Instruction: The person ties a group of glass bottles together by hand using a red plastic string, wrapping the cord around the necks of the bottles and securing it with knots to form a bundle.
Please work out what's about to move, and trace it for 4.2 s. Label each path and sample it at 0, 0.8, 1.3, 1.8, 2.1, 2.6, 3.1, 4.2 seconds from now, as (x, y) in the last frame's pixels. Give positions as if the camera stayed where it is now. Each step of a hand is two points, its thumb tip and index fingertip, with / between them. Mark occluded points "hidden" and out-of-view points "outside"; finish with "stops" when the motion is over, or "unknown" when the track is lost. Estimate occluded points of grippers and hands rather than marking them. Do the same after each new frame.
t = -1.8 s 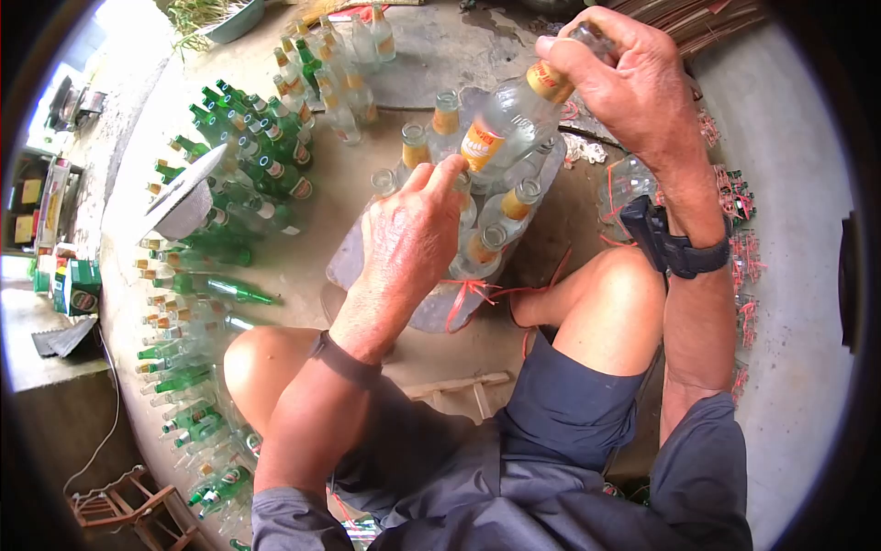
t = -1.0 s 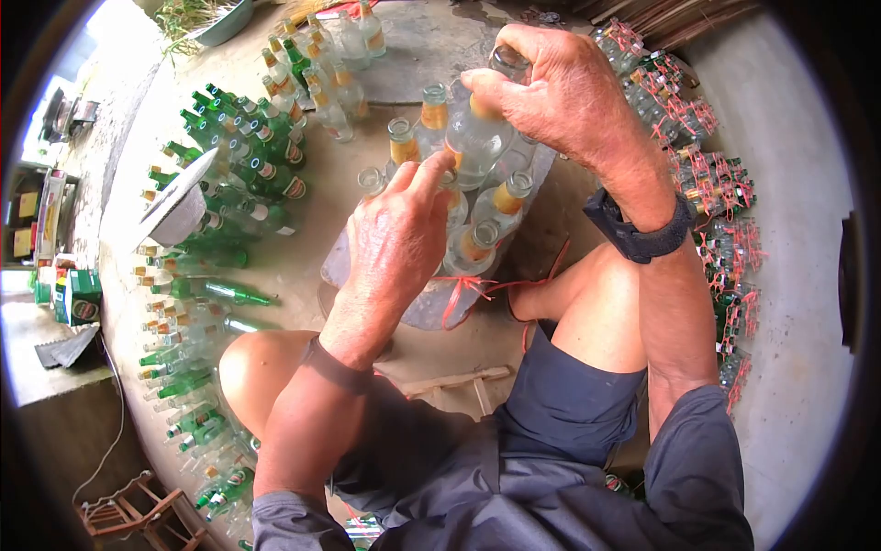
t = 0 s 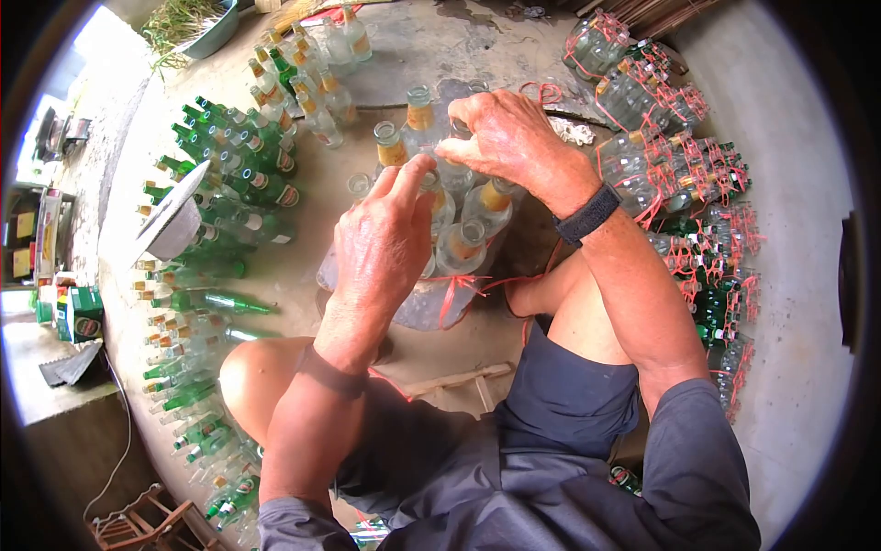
red plastic string: (463, 282) (463, 282) (463, 282) (462, 279) (464, 273) (470, 280) (480, 276) (467, 209)
left hand: (423, 201)/(427, 165) (425, 196)/(428, 163) (424, 197)/(428, 163) (430, 200)/(423, 159) (432, 209)/(413, 163) (402, 233)/(395, 204) (453, 281)/(440, 235) (474, 249)/(454, 225)
right hand: (449, 148)/(462, 126) (432, 140)/(461, 131) (458, 111)/(480, 102) (455, 318)/(477, 309) (443, 297)/(449, 310) (484, 292)/(486, 296) (504, 266)/(512, 268) (472, 194)/(486, 189)

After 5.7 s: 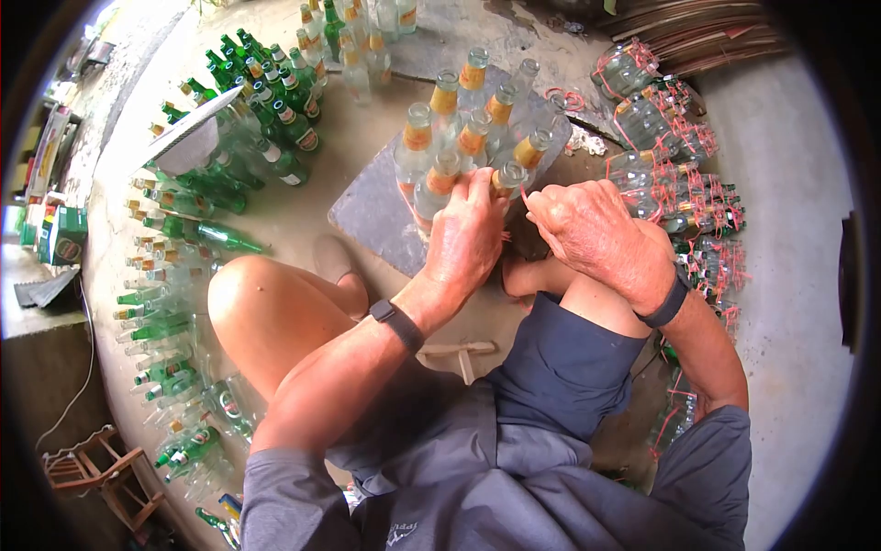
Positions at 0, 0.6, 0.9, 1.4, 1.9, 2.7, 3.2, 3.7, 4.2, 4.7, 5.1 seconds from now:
red plastic string: (523, 197) (523, 212) (539, 194) (555, 171) (509, 120) (410, 131) (408, 136) (410, 128) (409, 130) (409, 145) (412, 150)
left hand: (501, 204)/(488, 171) (513, 233)/(521, 216) (508, 219)/(504, 211) (488, 202)/(497, 209) (459, 189)/(473, 198) (418, 179)/(435, 180) (413, 175)/(432, 185) (415, 176)/(431, 193) (417, 175)/(430, 196) (422, 169)/(431, 194) (423, 165)/(431, 189)
right hand: (542, 220)/(547, 215) (537, 238)/(552, 233) (581, 204)/(588, 198) (649, 153)/(662, 165) (588, 63)/(589, 75) (452, 48)/(464, 51) (437, 66)/(450, 63) (483, 48)/(494, 49) (483, 44)/(497, 51) (504, 60)/(507, 72) (521, 67)/(516, 77)

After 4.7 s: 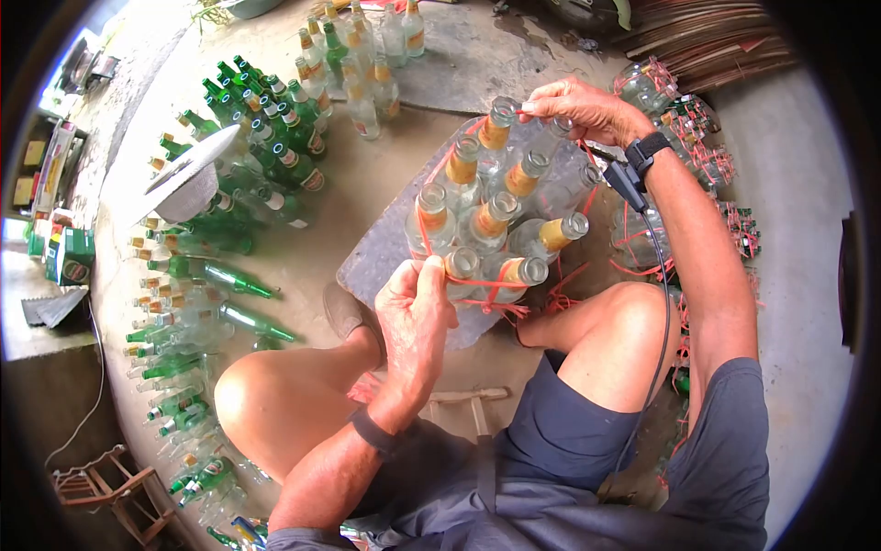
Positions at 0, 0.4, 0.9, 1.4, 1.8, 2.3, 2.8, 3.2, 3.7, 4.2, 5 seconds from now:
red plastic string: (420, 220) (423, 226) (432, 242) (457, 273) (469, 272) (477, 272) (479, 268) (479, 266) (479, 265) (482, 265) (488, 269)
left hand: (435, 256)/(445, 286) (436, 252)/(446, 280) (432, 255)/(441, 251) (473, 291)/(444, 245) (511, 293)/(458, 238) (510, 291)/(455, 247) (506, 291)/(450, 240) (506, 292)/(450, 240) (506, 286)/(460, 249) stops
right hand: (527, 109)/(529, 121) (545, 117)/(538, 127) (568, 135)/(555, 137) (580, 165)/(562, 141) (581, 199)/(570, 159) (582, 198)/(598, 192) (576, 192)/(590, 196) (578, 197)/(591, 206) (575, 205)/(587, 212) (570, 253)/(573, 249) (526, 320)/(533, 310)

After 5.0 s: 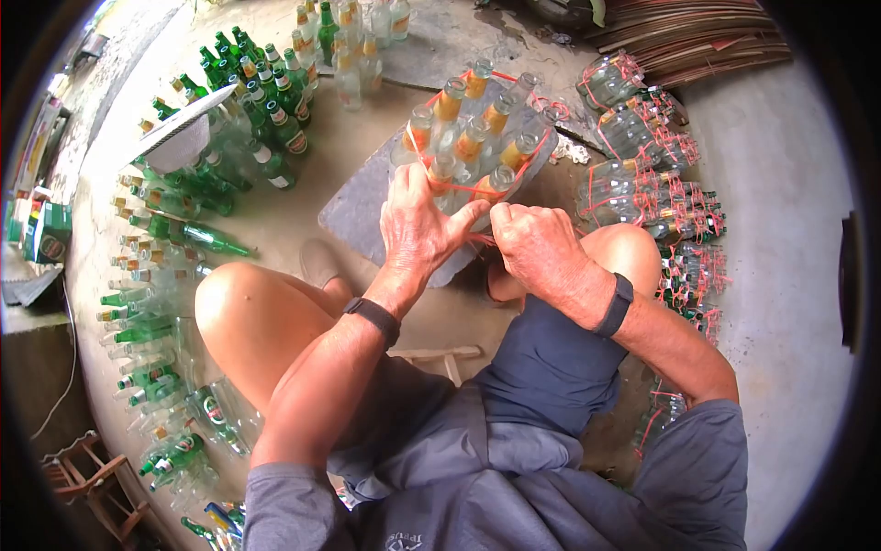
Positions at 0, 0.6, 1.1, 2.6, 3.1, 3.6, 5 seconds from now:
red plastic string: (465, 189) (459, 188) (459, 187) (450, 185) (447, 185) (467, 186) (476, 190)
left hand: (483, 207)/(439, 173) (478, 209)/(431, 173) (469, 209)/(411, 175) (485, 211)/(481, 177) (488, 209)/(481, 192) (491, 206)/(485, 188) (492, 204)/(480, 178)
right hand: (501, 237)/(507, 225) (489, 232)/(503, 223) (488, 229)/(500, 222) (492, 230)/(482, 216) (485, 204)/(484, 195) (477, 171)/(492, 160) (514, 219)/(518, 218)

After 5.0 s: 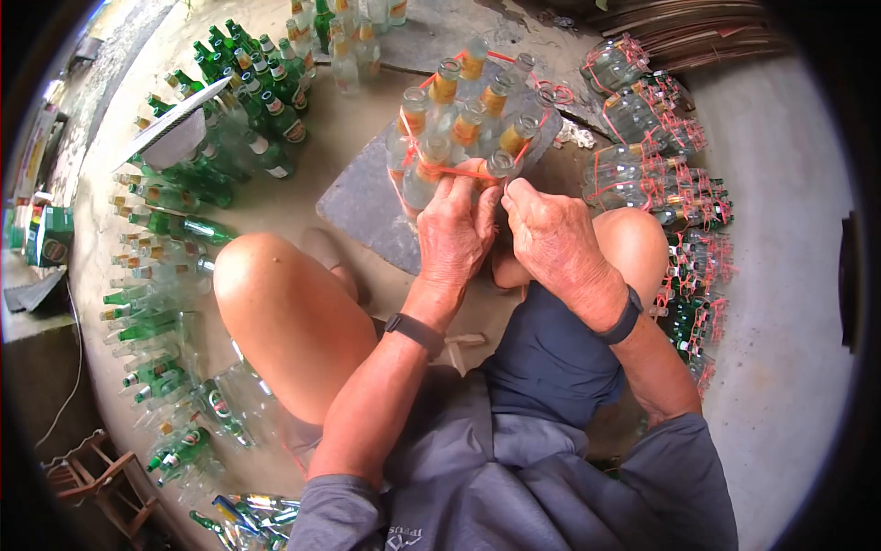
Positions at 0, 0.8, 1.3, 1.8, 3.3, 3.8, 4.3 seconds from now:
red plastic string: (475, 175) (485, 179) (463, 199) (466, 199) (442, 169) (452, 167) (460, 161)
left hand: (493, 189)/(479, 162) (495, 199)/(503, 209) (471, 192)/(474, 197) (454, 187)/(452, 188) (439, 177)/(434, 191) (442, 177)/(440, 191) (449, 176)/(450, 186)
right hand: (515, 204)/(520, 204) (496, 268)/(497, 263) (455, 396)/(456, 378) (440, 415)/(427, 396) (472, 173)/(462, 165) (484, 162)/(479, 153) (507, 122)/(498, 115)

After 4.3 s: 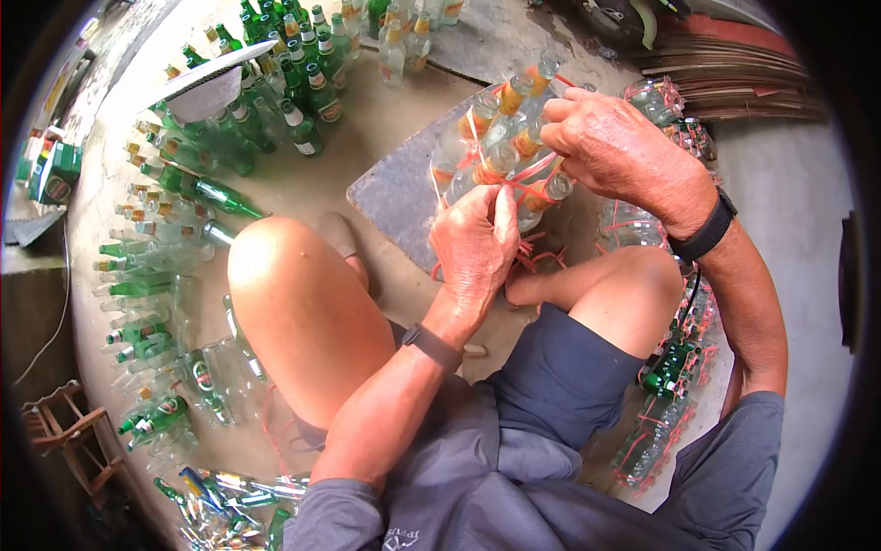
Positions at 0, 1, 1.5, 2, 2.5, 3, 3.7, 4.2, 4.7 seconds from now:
left hand: (506, 190)/(502, 200) (520, 192)/(514, 206) (518, 191)/(513, 205) (514, 190)/(511, 198) (510, 189)/(505, 201) (511, 195)/(508, 203) (503, 212)/(503, 219) (499, 206)/(504, 209) (495, 198)/(504, 205)
right hand: (573, 151)/(567, 142) (570, 146)/(583, 129) (553, 118)/(558, 108) (537, 113)/(540, 108) (530, 111)/(528, 104) (529, 117)/(526, 117) (548, 126)/(534, 127) (533, 193)/(542, 174) (538, 190)/(540, 177)

